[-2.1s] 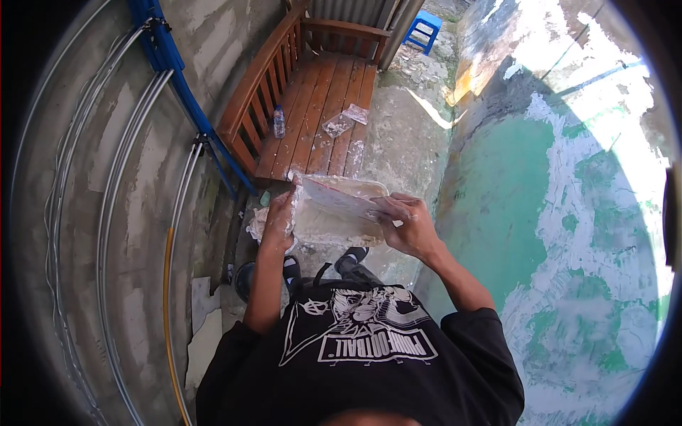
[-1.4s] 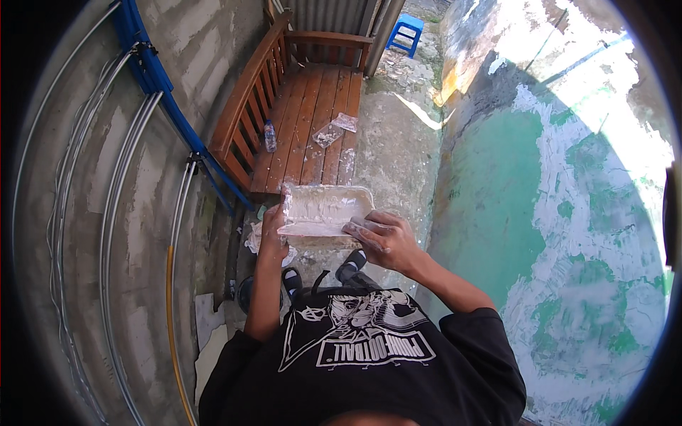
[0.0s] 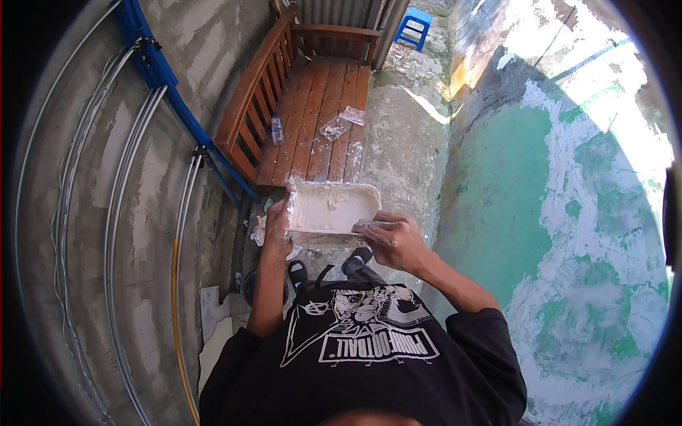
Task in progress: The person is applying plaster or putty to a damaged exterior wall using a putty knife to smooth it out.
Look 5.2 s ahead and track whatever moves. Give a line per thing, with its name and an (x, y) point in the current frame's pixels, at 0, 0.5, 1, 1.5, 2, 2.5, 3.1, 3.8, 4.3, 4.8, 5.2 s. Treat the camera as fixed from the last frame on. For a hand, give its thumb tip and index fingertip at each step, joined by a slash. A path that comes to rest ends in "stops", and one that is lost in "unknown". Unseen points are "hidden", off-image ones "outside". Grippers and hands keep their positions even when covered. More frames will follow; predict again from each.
rectangular plastic putty tray: (334, 211) (341, 214) (349, 218) (353, 202) (399, 197) (434, 181) (444, 157) (456, 148) (447, 148) (460, 144) (476, 131)
flat wide putty scraper: (328, 231) (334, 224) (344, 212) (346, 218) (405, 200) (446, 177) (453, 146) (470, 137) (470, 130) (488, 130) (516, 135)
left hand: (289, 190)/(308, 198) (299, 196)/(314, 197) (308, 190)/(324, 194) (313, 175)/(329, 186) (372, 170)/(371, 174) (407, 145)/(411, 159) (426, 121)/(429, 138) (447, 111)/(447, 131) (444, 118)/(442, 130) (455, 110)/(453, 129) (472, 103)/(468, 118)
right hand: (373, 244)/(356, 228) (377, 235)/(362, 221) (383, 228)/(368, 210) (389, 231)/(376, 217) (441, 212)/(432, 198) (474, 197)/(471, 181) (473, 172)/(471, 161) (482, 156)/(487, 153) (476, 152)/(477, 143) (491, 146)/(495, 139) (514, 139)/(520, 138)

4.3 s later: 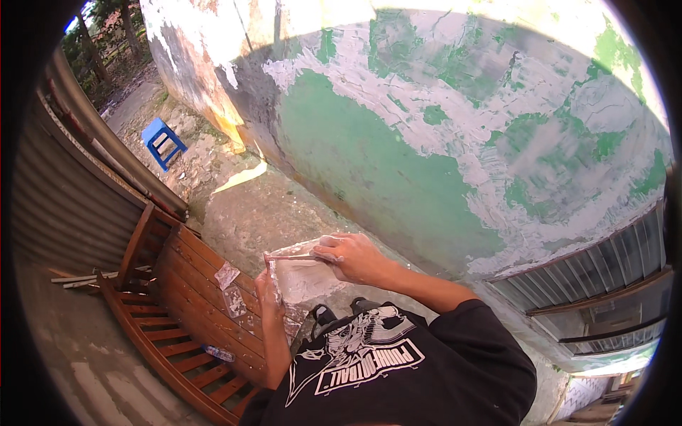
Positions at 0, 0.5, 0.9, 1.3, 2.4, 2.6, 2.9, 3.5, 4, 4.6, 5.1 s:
rectangular plastic putty tray: (306, 271) (306, 249) (295, 206) (290, 177) (227, 137) (232, 124) (237, 115) (234, 127) (232, 134) (230, 146) (230, 143)
flat wide putty scraper: (299, 257) (307, 230) (321, 160) (323, 146) (319, 109) (301, 111) (326, 122) (326, 111) (329, 111) (330, 96) (336, 98)
left hand: (271, 263)/(283, 263) (264, 238)/(284, 244) (260, 194)/(275, 203) (261, 163)/(276, 173) (210, 121)/(216, 130) (217, 107)/(223, 115) (227, 96)/(232, 105) (234, 104)/(235, 114) (230, 112)/(234, 120) (223, 122)/(230, 132) (223, 122)/(229, 132)
right hand: (328, 262)/(317, 254) (328, 237)/(320, 229) (324, 169)/(325, 154) (327, 150)/(327, 141) (304, 113)/(314, 110) (290, 119)/(298, 116) (314, 124)/(322, 124) (314, 115)/(323, 112) (317, 115)/(328, 112) (315, 101)/(326, 95) (321, 103)/(334, 97)

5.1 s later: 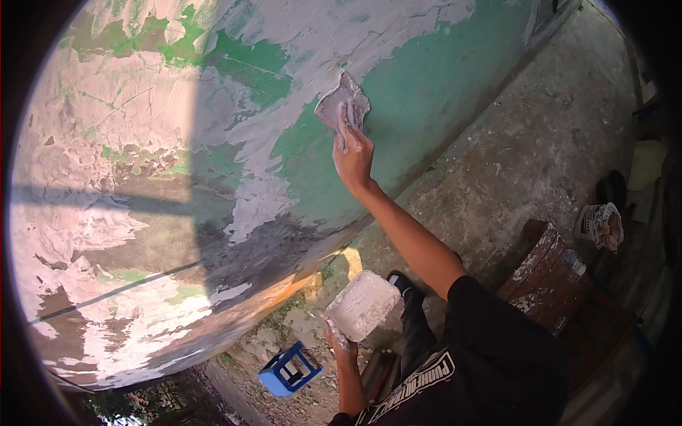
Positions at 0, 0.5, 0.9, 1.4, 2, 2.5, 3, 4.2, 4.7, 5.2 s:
rectangular plastic putty tray: (362, 306) (359, 305) (356, 305) (349, 293) (340, 286) (325, 296) (314, 302) (316, 307) (309, 305) (310, 300)
flat wide putty scraper: (342, 104) (362, 112) (327, 145) (314, 220) (321, 302) (309, 308) (299, 321) (296, 315) (281, 319) (288, 323)
right hand: (342, 137)/(342, 108) (359, 141)/(364, 116) (332, 174)/(327, 150) (334, 230)/(328, 208) (342, 307)/(329, 296) (324, 303)/(311, 291) (322, 325)/(303, 320) (304, 318)/(300, 305) (294, 323)/(283, 311) (307, 325)/(295, 315)

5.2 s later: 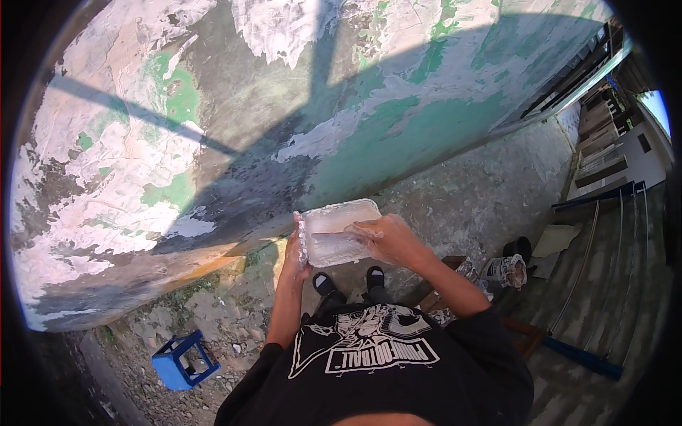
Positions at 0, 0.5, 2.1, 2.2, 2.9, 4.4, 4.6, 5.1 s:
rectangular plastic putty tray: (341, 232) (342, 224) (319, 251) (321, 253) (336, 255) (402, 226) (407, 226) (402, 217)
flat wide putty scraper: (336, 241) (394, 188) (382, 145) (393, 123) (382, 115) (415, 227) (412, 233) (410, 235)
left hand: (295, 216)/(321, 219) (297, 210)/(323, 211) (288, 242)/(300, 241) (290, 244)/(301, 243) (305, 248)/(316, 245) (367, 212)/(383, 215) (373, 209)/(388, 214) (366, 204)/(382, 205)
right hand: (362, 241)/(352, 230) (407, 188)/(398, 179) (365, 160)/(378, 147) (377, 142)/(392, 130) (370, 134)/(384, 118) (437, 228)/(428, 220) (434, 229)/(423, 221) (431, 231)/(423, 225)

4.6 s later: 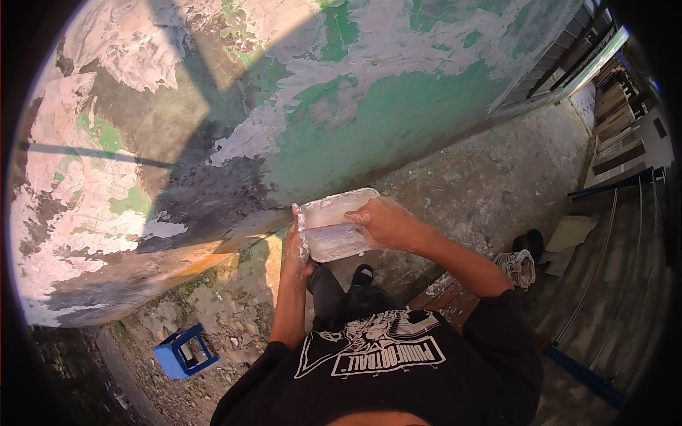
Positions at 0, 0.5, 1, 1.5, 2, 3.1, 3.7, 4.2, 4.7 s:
rectangular plastic putty tray: (341, 225) (333, 215) (332, 206) (309, 201) (289, 203) (261, 213) (262, 224) (267, 241) (282, 264)
flat wide putty scraper: (335, 234) (329, 237) (329, 214) (373, 144) (366, 146) (316, 109) (308, 121) (319, 119) (330, 130)
left hand: (293, 208)/(323, 212) (283, 203)/(313, 202) (286, 188)/(311, 191) (266, 185)/(289, 187) (253, 186)/(273, 188) (231, 200)/(250, 201) (232, 207)/(251, 209) (240, 220)/(257, 224) (258, 237)/(272, 244)
right hand: (364, 229)/(350, 220) (357, 232)/(347, 225) (358, 216)/(348, 204) (382, 149)/(380, 138) (379, 151)/(375, 143) (310, 129)/(318, 113) (306, 142)/(309, 122) (310, 140)/(317, 122) (320, 147)/(329, 132)

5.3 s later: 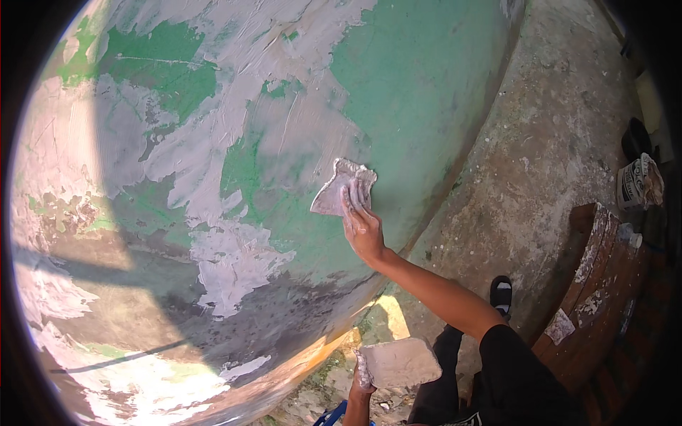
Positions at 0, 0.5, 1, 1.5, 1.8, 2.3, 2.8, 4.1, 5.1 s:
rectangular plastic putty tray: (399, 363) (409, 370) (418, 371) (392, 377) (385, 374) (388, 330) (406, 328) (400, 328) (390, 322)
flat wide putty scraper: (344, 189) (342, 184) (330, 181) (360, 184) (319, 236) (369, 346) (391, 349) (389, 352) (400, 256)
left hand: (353, 354)/(375, 347) (367, 368)/(384, 358) (372, 374)/(390, 363) (352, 379)/(372, 369) (347, 378)/(364, 368) (346, 331)/(367, 325) (363, 324)/(387, 321) (358, 326)/(380, 327) (347, 324)/(367, 318)
right hand: (349, 217)/(344, 194) (350, 214)/(344, 189) (341, 217)/(330, 191) (351, 220)/(349, 193) (329, 263)/(325, 241) (390, 343)/(381, 334) (417, 346)/(401, 340) (420, 350)/(402, 350) (410, 264)/(404, 247)

